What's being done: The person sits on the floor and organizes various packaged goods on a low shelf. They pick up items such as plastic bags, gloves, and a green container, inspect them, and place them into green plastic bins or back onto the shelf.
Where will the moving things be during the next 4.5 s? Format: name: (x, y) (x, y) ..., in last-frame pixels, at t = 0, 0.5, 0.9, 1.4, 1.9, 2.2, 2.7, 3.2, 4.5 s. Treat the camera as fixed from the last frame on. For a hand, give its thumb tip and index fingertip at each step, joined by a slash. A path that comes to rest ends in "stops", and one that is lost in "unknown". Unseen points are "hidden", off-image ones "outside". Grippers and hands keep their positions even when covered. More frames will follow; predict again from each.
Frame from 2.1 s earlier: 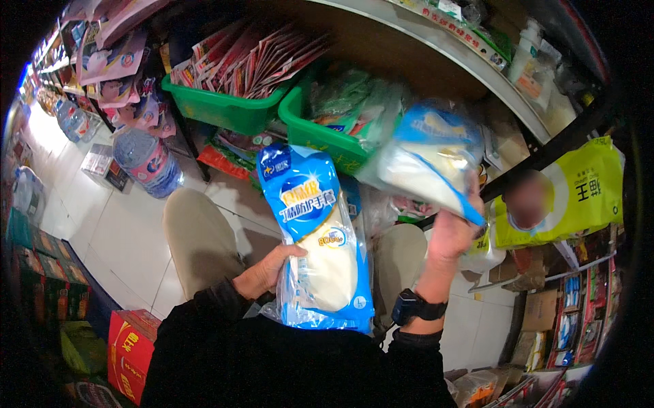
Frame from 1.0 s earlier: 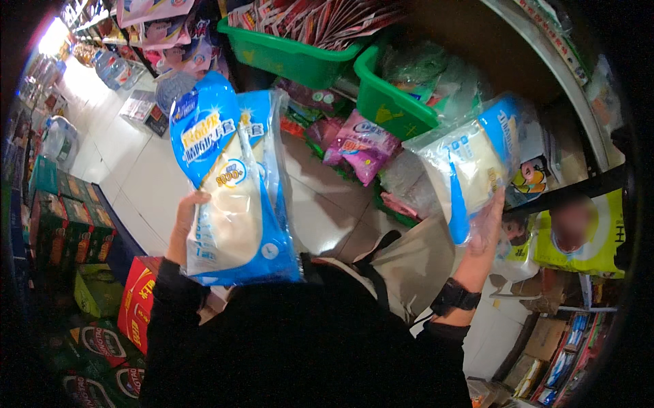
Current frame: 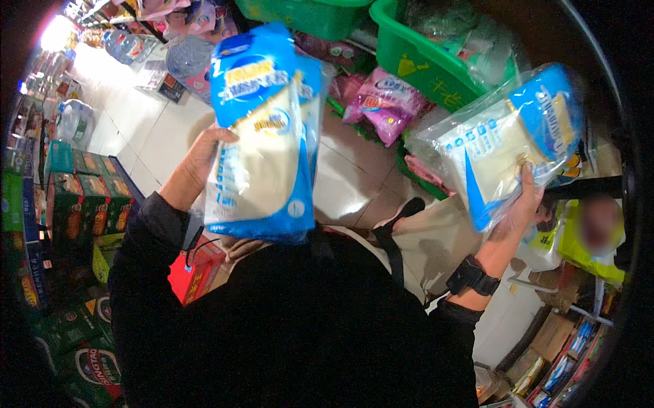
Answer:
blue and white glove packs: (266, 138) (313, 148) (309, 164) (273, 143) stops
blue glove packs in a clear plastic bag: (505, 145) (490, 128) (426, 109) (348, 144) (348, 155) (347, 162) (354, 135) (345, 187) (355, 173)
left hand: (236, 142)/(258, 122) (297, 153)/(301, 152) (300, 118)/(308, 116) (307, 107)/(313, 93) (299, 104)/(331, 106) (307, 115)/(332, 112) (330, 126)/(350, 131) (354, 146)/(359, 135) (366, 149)/(376, 134)
right hand: (525, 165)/(531, 154) (496, 163)/(511, 150) (419, 169)/(427, 162) (371, 185)/(371, 166) (401, 128)/(393, 128) (407, 127)/(401, 113) (390, 133)/(385, 127) (357, 176)/(352, 177) (399, 112)/(397, 107)

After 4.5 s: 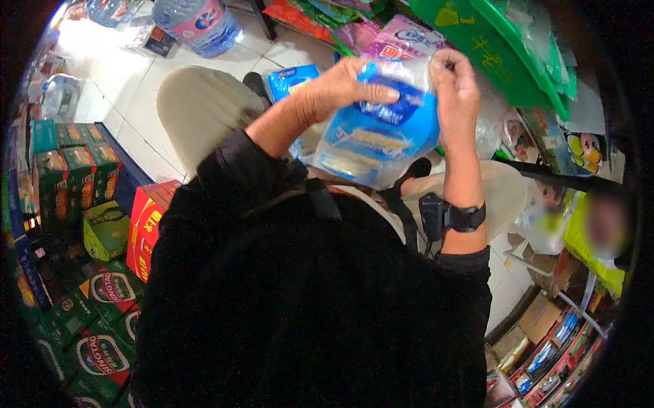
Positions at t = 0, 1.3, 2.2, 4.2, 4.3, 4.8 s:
blue glove packs in a clear plastic bag: (380, 128) (361, 142) (359, 120) (349, 125) (343, 124) (329, 145)
left hand: (398, 102)/(405, 86) (371, 125)/(370, 101) (338, 108)/(342, 78) (305, 118)/(309, 124) (305, 121)/(308, 126) (323, 146)/(327, 110)
right hand: (435, 67)/(432, 60) (405, 113)/(405, 110) (402, 132)/(408, 105) (391, 145)/(402, 112) (356, 174)/(353, 124) (357, 171)/(344, 161)

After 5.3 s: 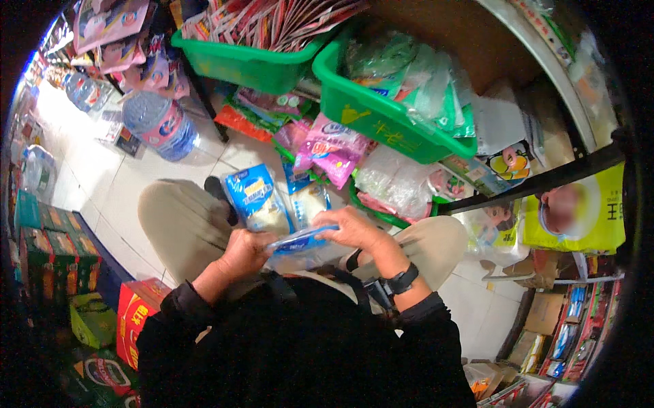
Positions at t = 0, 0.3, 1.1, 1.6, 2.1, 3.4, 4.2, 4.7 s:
blue glove packs in a clear plastic bag: (299, 245) (291, 244) (236, 177) (228, 181) (256, 204) (270, 198) (221, 146) (221, 146)
green dinosaur bag in clear wrap: (378, 56) (378, 56) (378, 56) (378, 56) (378, 56) (378, 56) (386, 58) (391, 55)
left hand: (272, 250)/(274, 242) (269, 251)/(274, 239) (229, 180)/(236, 157) (215, 161)/(215, 149) (229, 193)/(225, 192) (255, 165)/(254, 161) (283, 127)/(286, 124) (280, 131)/(283, 129)
right hand: (319, 238)/(315, 224) (336, 254)/(323, 226) (293, 174)/(287, 161) (300, 198)/(293, 179) (313, 227)/(310, 221) (336, 202)/(330, 188) (406, 46)/(414, 49) (404, 43)/(410, 45)

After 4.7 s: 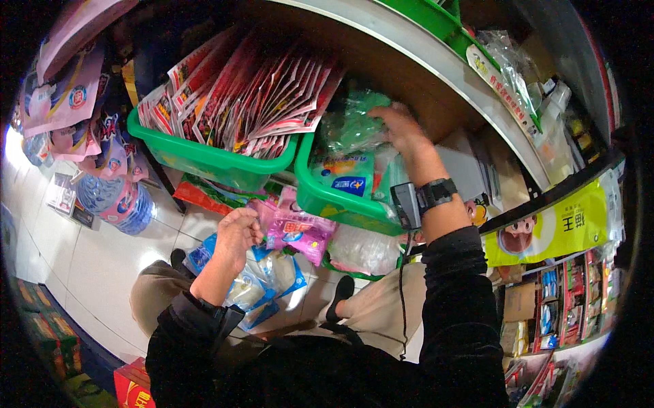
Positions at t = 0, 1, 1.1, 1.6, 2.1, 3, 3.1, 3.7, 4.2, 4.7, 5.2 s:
green dinosaur bag in clear wrap: (353, 122) (312, 246) (306, 252) (291, 255) (285, 255) (300, 276) (303, 279) (304, 293) (296, 291) (297, 299) (292, 297)
left hand: (251, 217)/(253, 214) (285, 289)/(295, 237) (279, 277)/(284, 236) (266, 267)/(267, 235) (261, 261)/(266, 233) (278, 282)/(278, 260) (280, 284)/(280, 264) (283, 282)/(284, 252) (274, 270)/(277, 249) (279, 278)/(280, 248) (272, 269)/(273, 239)
right hand: (367, 112)/(371, 111) (372, 271)/(372, 227) (352, 282)/(356, 235) (366, 283)/(339, 244) (326, 296)/(326, 262) (351, 272)/(344, 239) (353, 265)/(343, 245) (350, 241)/(342, 245) (335, 271)/(341, 237) (343, 263)/(351, 262) (338, 264)/(345, 248)

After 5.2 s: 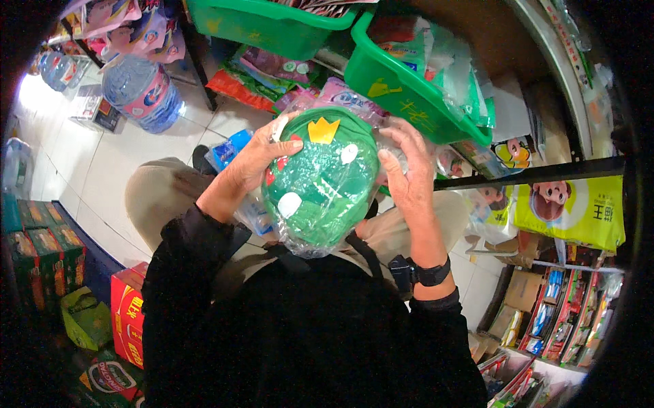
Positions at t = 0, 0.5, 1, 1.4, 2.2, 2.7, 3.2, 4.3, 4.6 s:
green dinosaur bag in clear wrap: (321, 181) (317, 188) (325, 180) (317, 180) (247, 165) (250, 174) (236, 154) stops
left hand: (305, 144)/(310, 119) (304, 139)/(314, 122) (306, 166)/(318, 128) (315, 163)/(320, 129) (233, 145)/(233, 140) (226, 159)/(219, 143) (281, 145)/(284, 145) (318, 156)/(325, 144) (318, 158)/(325, 146)
right hand: (378, 153)/(388, 136) (379, 166)/(388, 163) (391, 155)/(396, 155) (377, 159)/(383, 157) (335, 204)/(332, 200) (330, 212)/(327, 205) (377, 180)/(373, 169) (439, 42)/(441, 55) (423, 27)/(421, 34)

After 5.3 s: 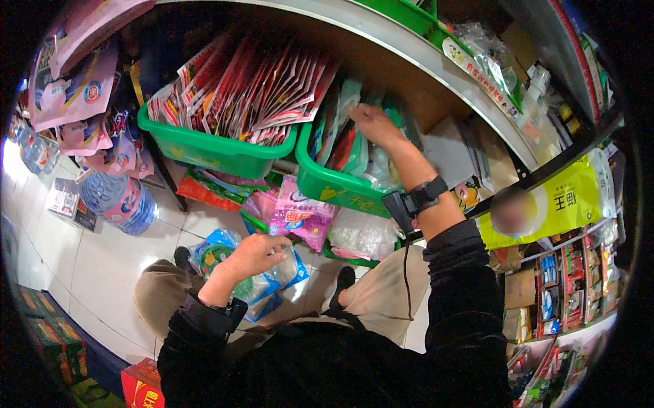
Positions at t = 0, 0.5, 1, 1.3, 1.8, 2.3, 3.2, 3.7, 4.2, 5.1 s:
green and red packets in clear wrap: (337, 124) (335, 120) (342, 129) (330, 130) (334, 124) (334, 124) (311, 117) (318, 113) stops
left hand: (285, 257)/(288, 245) (282, 259)/(286, 245) (283, 259)/(285, 246) (284, 258)/(286, 246) (281, 257)/(286, 244) (321, 230)/(327, 217) (365, 169)/(363, 159) (360, 155)/(373, 148) (361, 145)/(372, 138) (354, 164)/(365, 125)
right hand: (347, 113)/(350, 106) (339, 108)/(348, 84) (360, 124)/(350, 114) (333, 133)/(325, 112) (351, 131)/(346, 94) (430, 149)/(430, 132) (419, 161)/(411, 145) (413, 164)/(408, 153) (427, 169)/(424, 161) (431, 167)/(426, 162)

